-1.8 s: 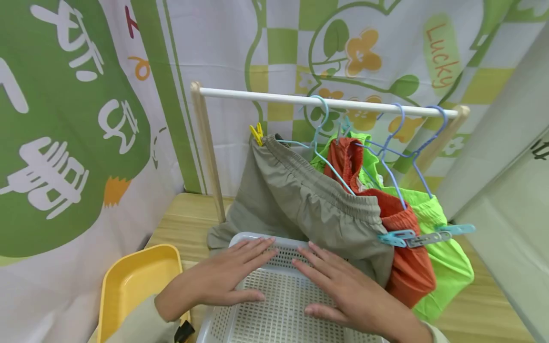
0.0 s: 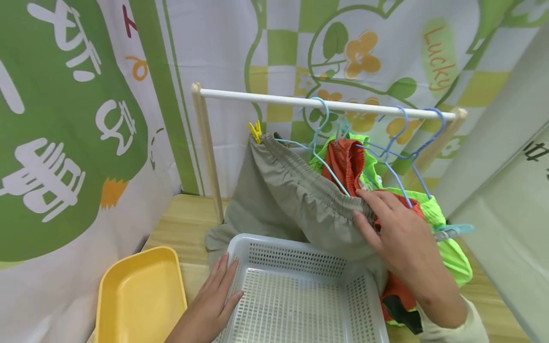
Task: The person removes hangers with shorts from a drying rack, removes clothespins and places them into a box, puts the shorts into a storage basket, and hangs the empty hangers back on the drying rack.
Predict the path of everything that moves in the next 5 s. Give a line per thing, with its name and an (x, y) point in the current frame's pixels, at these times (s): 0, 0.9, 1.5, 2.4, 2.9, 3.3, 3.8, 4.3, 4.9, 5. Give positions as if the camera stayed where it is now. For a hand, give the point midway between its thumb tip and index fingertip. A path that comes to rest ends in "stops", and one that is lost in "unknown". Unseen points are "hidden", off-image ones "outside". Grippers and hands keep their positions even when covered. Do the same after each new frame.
gray-green shorts: (294, 204) (292, 202) (294, 201) (303, 204) (311, 211) (320, 233) (307, 267) (295, 271) stops
light turquoise wire hanger: (312, 156) (313, 156) (316, 154) (333, 160) (346, 168) (356, 189) (322, 230) (312, 247) (308, 259) (307, 261)
yellow clothespin: (256, 131) (250, 133) (249, 131) (249, 127) (240, 130) (227, 149) (211, 213) (211, 229) (211, 247) (211, 248)
teal clothespin: hidden hidden hidden hidden hidden (465, 293) (436, 311) hidden hidden hidden
right hand: (359, 202) (359, 204) (364, 202) (392, 217) (409, 234) (428, 251) (398, 278) (380, 287) (374, 293) (374, 294)

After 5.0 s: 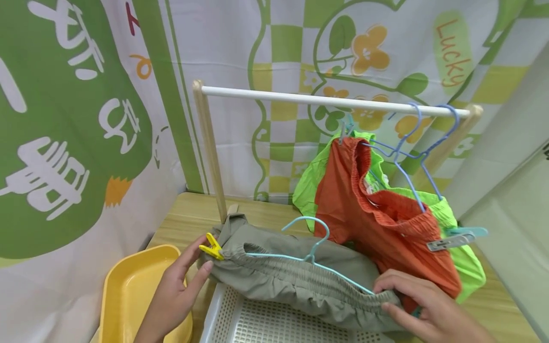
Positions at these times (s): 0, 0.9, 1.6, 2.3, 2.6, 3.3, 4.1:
light turquoise wire hanger: (310, 263) (306, 264) (305, 262) (304, 266) (301, 267) (300, 271) (302, 267)
yellow clothespin: (212, 248) (219, 260) (217, 262) (214, 262) stops
teal clothespin: hidden hidden (397, 312) (398, 308) (399, 306) (400, 315) (397, 301)
left hand: (215, 247) (224, 256) (221, 258) (218, 258) stops
right hand: (378, 299) (370, 296) (366, 289) (383, 288) (387, 295) (388, 312) (395, 301)

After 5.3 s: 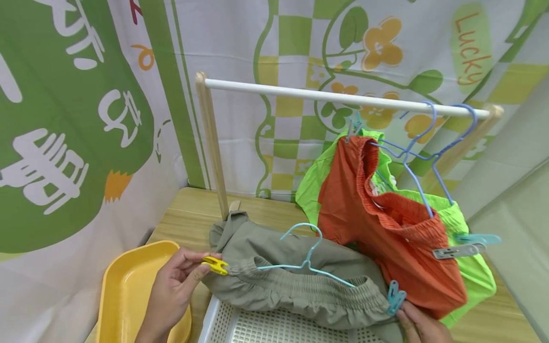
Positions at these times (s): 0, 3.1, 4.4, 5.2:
gray-green shorts: (302, 280) hidden (291, 276) (294, 277)
yellow clothespin: (215, 266) (175, 286) stops
left hand: (215, 261) (363, 322) (388, 304) (399, 318)

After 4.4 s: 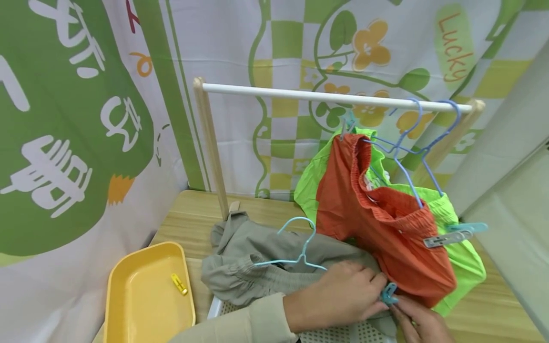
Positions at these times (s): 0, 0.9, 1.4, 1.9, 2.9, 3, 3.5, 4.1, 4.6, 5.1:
gray-green shorts: (292, 272) (294, 273) (294, 273) (294, 274) (301, 281) stops
teal clothespin: (389, 294) hidden hidden (384, 302) (274, 269) (260, 263) (195, 249) (166, 279) (166, 297) (172, 297)
left hand: (384, 294) (395, 306) (397, 308) (391, 309) (289, 271) (275, 265) (211, 251) (185, 282) (183, 295) (187, 283)

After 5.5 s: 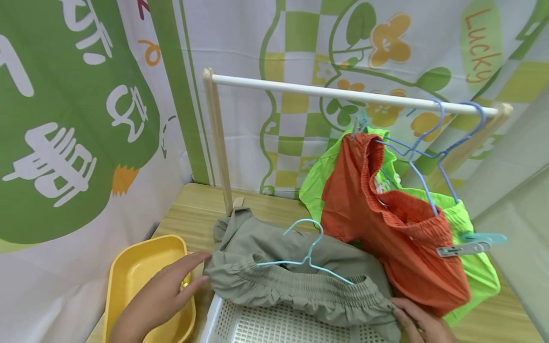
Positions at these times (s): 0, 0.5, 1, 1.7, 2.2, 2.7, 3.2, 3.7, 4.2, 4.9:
gray-green shorts: (300, 279) (303, 280) (308, 281) (311, 283) (309, 283) (308, 280) (307, 277) (307, 279) stops
light turquoise wire hanger: (307, 265) (305, 267) (308, 272) (309, 276) (309, 277) (290, 262) (277, 254) (270, 245) (283, 264) (298, 281)
left hand: (215, 265) (234, 267) (251, 272) (265, 272) (264, 270) (248, 259) (238, 254) (233, 250) (243, 262) (256, 271)
right hand: (394, 301) (397, 303) (401, 303) (388, 298) (386, 299) (401, 299) (405, 296) (397, 301) (385, 301) (394, 297)

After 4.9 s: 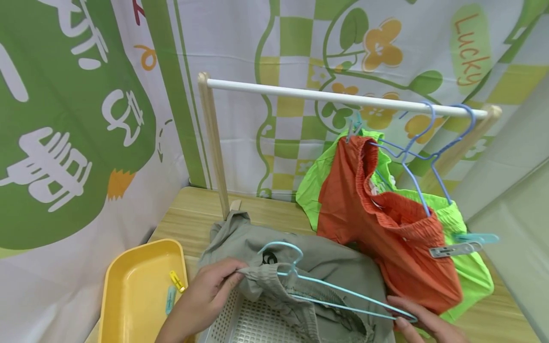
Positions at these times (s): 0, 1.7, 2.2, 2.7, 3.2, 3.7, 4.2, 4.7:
light turquoise wire hanger: (294, 283) (342, 292) (373, 289) (395, 262) (355, 222) (334, 199) (313, 162) (299, 153)
left hand: (252, 274) (245, 270) (240, 274) (246, 304) (255, 318) (264, 328) (266, 338) (266, 340)
right hand: (390, 298) (454, 316) (479, 331) (514, 317) (470, 288) (437, 280) (385, 228) (366, 210)

